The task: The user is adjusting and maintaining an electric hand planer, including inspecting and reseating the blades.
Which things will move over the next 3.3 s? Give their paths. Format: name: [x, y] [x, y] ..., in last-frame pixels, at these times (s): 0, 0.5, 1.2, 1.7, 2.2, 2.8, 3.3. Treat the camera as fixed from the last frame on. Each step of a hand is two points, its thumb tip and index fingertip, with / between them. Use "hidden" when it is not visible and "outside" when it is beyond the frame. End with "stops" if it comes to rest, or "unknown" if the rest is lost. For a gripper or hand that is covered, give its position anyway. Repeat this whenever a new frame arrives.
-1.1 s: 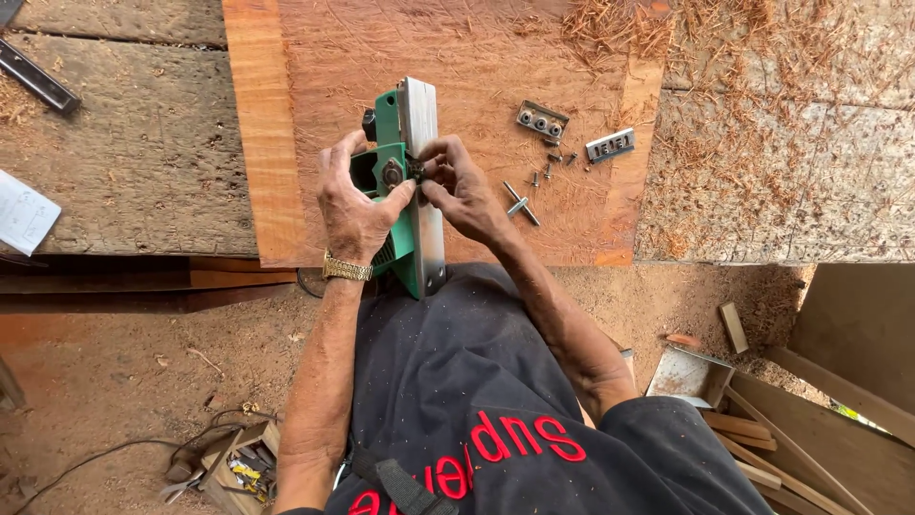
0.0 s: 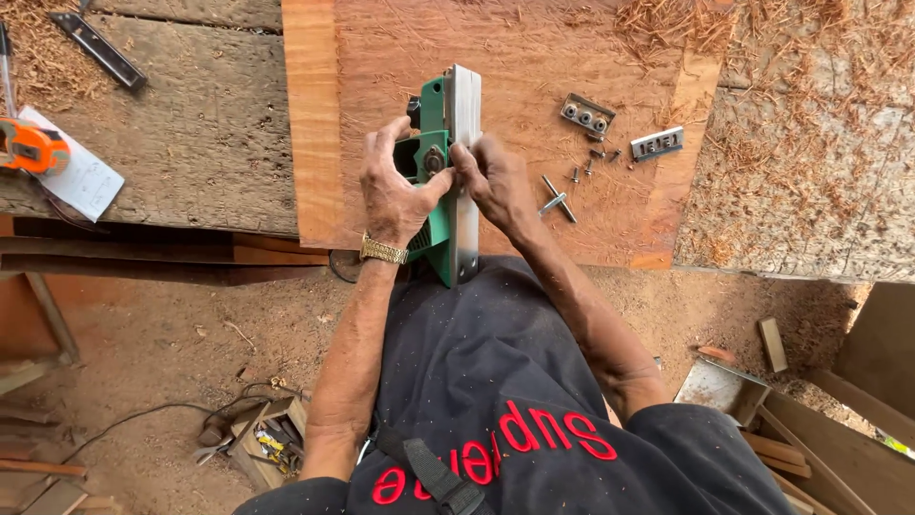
metal blade clamp plate with holes: hidden [466, 161] [466, 160] [466, 160] [468, 157] [525, 128] [581, 98]
left hand: [450, 171]/[405, 119] [452, 174]/[407, 122] [431, 143]/[391, 118] [414, 136]/[395, 117] [426, 144]/[400, 123] [423, 141]/[398, 123] [420, 135]/[399, 121]
right hand: [457, 155]/[469, 161] [563, 167]/[580, 169] [460, 162]/[477, 161] [476, 162]/[490, 163] [458, 173]/[473, 167] [468, 159]/[478, 162] [602, 98]/[604, 105]

